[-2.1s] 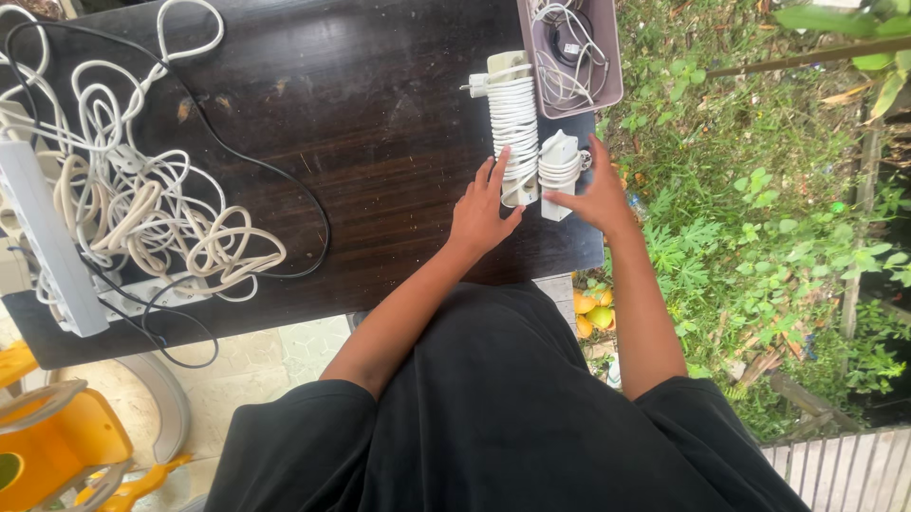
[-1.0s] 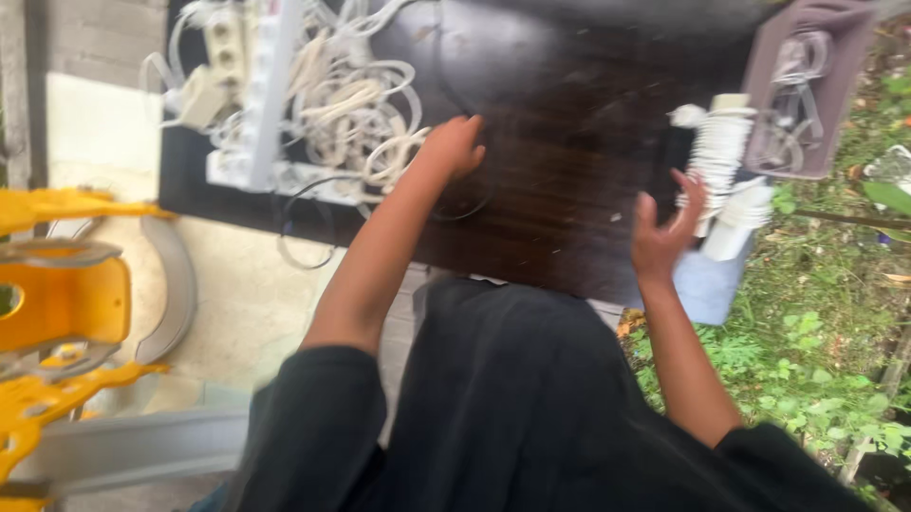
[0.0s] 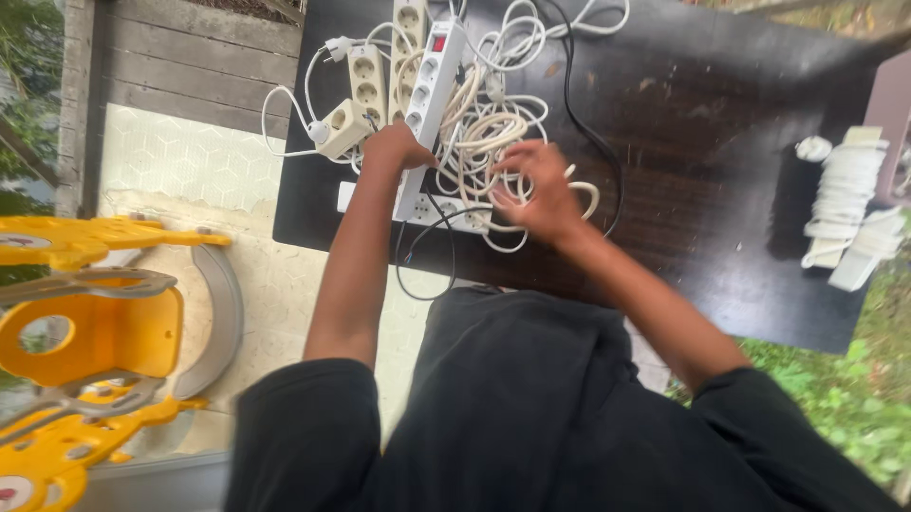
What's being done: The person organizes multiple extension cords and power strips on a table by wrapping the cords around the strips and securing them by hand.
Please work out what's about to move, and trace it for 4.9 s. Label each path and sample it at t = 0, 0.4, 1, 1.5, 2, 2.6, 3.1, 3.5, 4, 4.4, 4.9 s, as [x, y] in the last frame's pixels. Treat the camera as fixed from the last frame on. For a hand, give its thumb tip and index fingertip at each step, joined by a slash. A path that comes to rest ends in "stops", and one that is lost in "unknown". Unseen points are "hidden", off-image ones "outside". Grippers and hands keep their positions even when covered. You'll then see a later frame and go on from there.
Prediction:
white power strip with red switch: [424, 117] [436, 102] [474, 105] [612, 156] [715, 179] [736, 197] [544, 165] [397, 161] [406, 149] [510, 136] [727, 153]
left hand: [436, 166]/[401, 136] [443, 148]/[412, 130] [454, 166]/[436, 124] [557, 215]/[555, 157] [667, 220]/[645, 182] [723, 245]/[687, 208] [545, 189]/[526, 156] [422, 188]/[410, 168] [424, 183]/[414, 152] [511, 189]/[502, 154] [720, 218]/[697, 172]

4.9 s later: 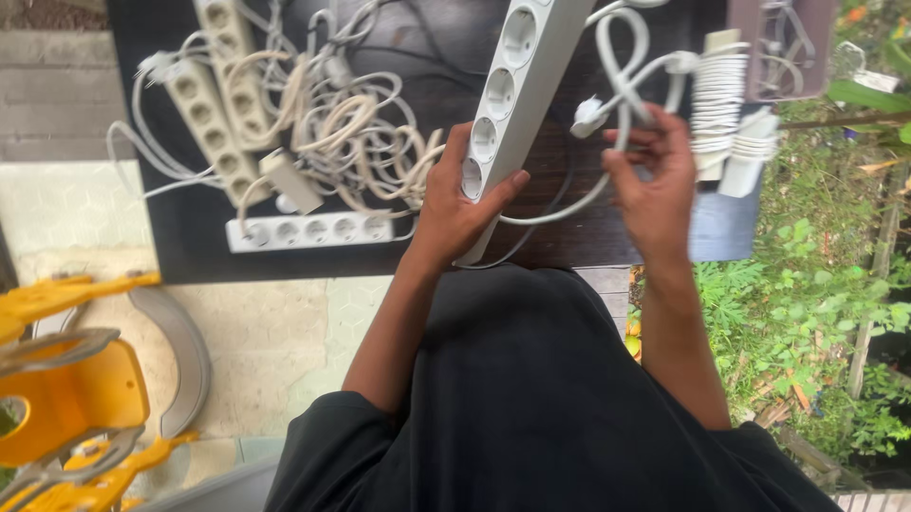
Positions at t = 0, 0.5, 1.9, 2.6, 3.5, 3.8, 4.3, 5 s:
white power strip with red switch: [510, 107] [564, 84] [562, 178] [570, 207] [533, 221] [550, 244] [608, 273] [601, 191]
left hand: [524, 177]/[496, 132] [602, 141]/[577, 96] [654, 170]/[641, 79] [630, 166]/[625, 155] [604, 216]/[579, 197] [615, 244]/[590, 232] [699, 280]/[686, 258] [654, 177]/[619, 139]
right hand: [610, 151]/[642, 104] [631, 185]/[651, 146] [598, 200]/[591, 194] [605, 186]/[588, 188] [635, 231]/[628, 222] [663, 237]/[659, 232] [681, 218]/[660, 222] [679, 207]/[633, 177]

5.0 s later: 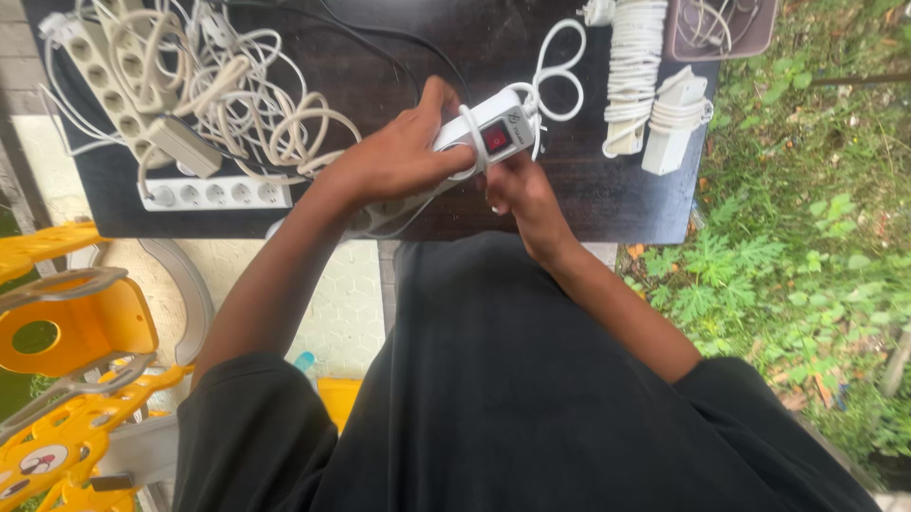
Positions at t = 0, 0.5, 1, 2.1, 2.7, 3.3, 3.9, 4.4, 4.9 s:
white power strip with red switch: [416, 168] [412, 166] [378, 137] [218, 125] [174, 137] [223, 210] [310, 208] [307, 157] [356, 159]
left hand: [472, 152]/[451, 105] [459, 186]/[456, 79] [435, 140]/[421, 27] [302, 115]/[281, 3] [277, 158]/[314, 82] [262, 247]/[290, 211] [328, 255]/[352, 148] [377, 190]/[390, 74] [434, 174]/[423, 51]
right hand: [490, 188]/[472, 149] [493, 140]/[482, 152] [489, 150]/[471, 129] [459, 255]/[432, 229] [344, 226]/[319, 217] [346, 38]/[336, 45] [442, 72]/[431, 69] [536, 118]/[548, 43] [434, 157]/[489, 55]

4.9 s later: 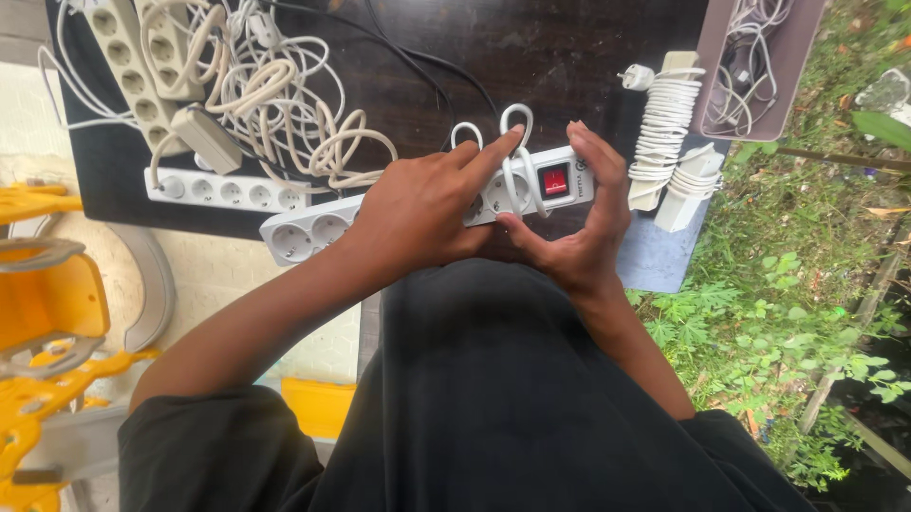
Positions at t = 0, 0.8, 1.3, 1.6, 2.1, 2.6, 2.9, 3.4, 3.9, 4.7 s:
white power strip with red switch: [430, 208] [427, 216] [362, 165] [288, 94] [241, 50] [286, 86] [308, 172] [401, 271] [393, 258] [321, 218]
left hand: [498, 231]/[515, 125] [466, 249]/[528, 143] [413, 194]/[430, 84] [362, 96]/outside [349, 31]/outside [374, 90]/[399, 3] [394, 194]/[433, 115] [446, 301]/[459, 232] [440, 293]/[450, 193] [366, 246]/[371, 147]
right hand: [501, 215]/[577, 142] [515, 240]/[516, 153] [447, 176]/[449, 178] [415, 203]/[417, 199] [444, 267]/[444, 244] [480, 332]/[477, 314] [500, 225]/[493, 213] outside/[574, 34] [469, 115]/[464, 105] [381, 241]/[469, 175]

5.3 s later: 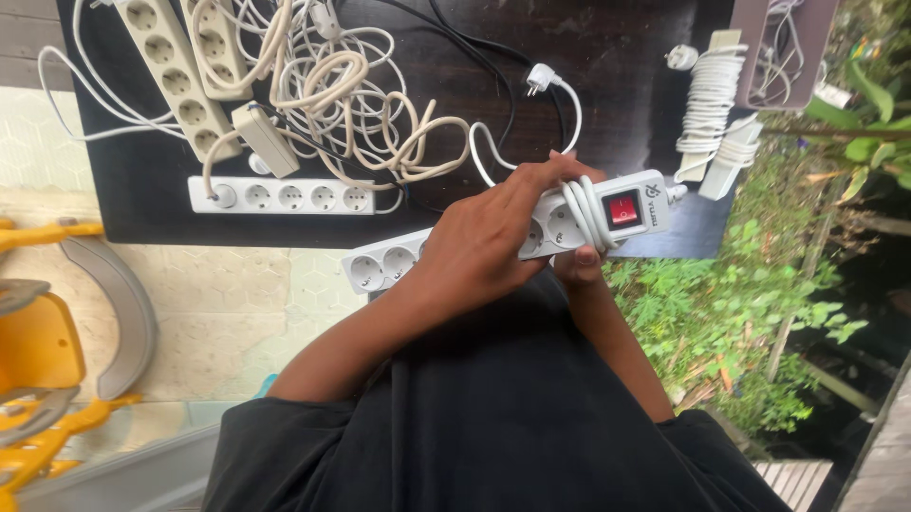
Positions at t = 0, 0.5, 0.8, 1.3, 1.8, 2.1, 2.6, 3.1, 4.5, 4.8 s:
white power strip with red switch: [510, 232] [584, 165] [619, 71] [693, 96] [679, 81] [608, 70] outside outside [500, 138] [466, 150]
left hand: [545, 252]/[565, 162] [600, 203]/[609, 124] [633, 167]/[626, 121] outside [833, 84]/[849, 46] [715, 67]/[745, 19] outside outside [585, 192]/[577, 158] [556, 201]/[561, 178]
right hand: [588, 247]/[569, 155] [673, 194]/[657, 139] [713, 152]/[692, 104] [771, 138]/[722, 81] [788, 122]/[719, 75] [721, 96]/[662, 67] [643, 148]/[633, 124] [679, 245]/[675, 207] [574, 252]/[604, 148] [538, 251]/[575, 148]

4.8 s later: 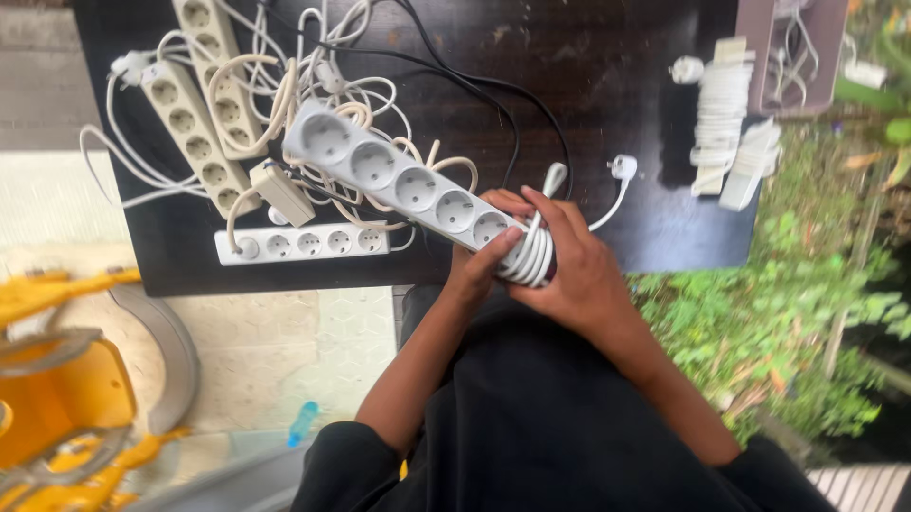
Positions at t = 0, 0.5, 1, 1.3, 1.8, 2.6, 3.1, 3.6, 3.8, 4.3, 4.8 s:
white power strip with red switch: [424, 192] [411, 195] [422, 246] [451, 262] [564, 259] [614, 239] [616, 207] [607, 173] [614, 181] [658, 220] [637, 217]
left hand: [516, 235]/[523, 212] [457, 226]/[416, 180] [487, 317]/[480, 188] [511, 282]/[566, 205] [626, 290]/[668, 194] [669, 259]/[665, 196] [680, 228]/[673, 159] [672, 170]/[680, 93] [672, 189]/[680, 100] [724, 216]/[695, 160] [705, 210]/[676, 155]
right hand: [504, 285]/[530, 183] [487, 278]/[504, 188] [516, 278]/[505, 204] [558, 291]/[553, 221] [638, 301]/[644, 205] [688, 261]/[648, 189] [752, 166]/[666, 172] [672, 171]/[634, 150] [665, 173]/[631, 163] [717, 200]/[658, 199] [689, 178]/[647, 196]

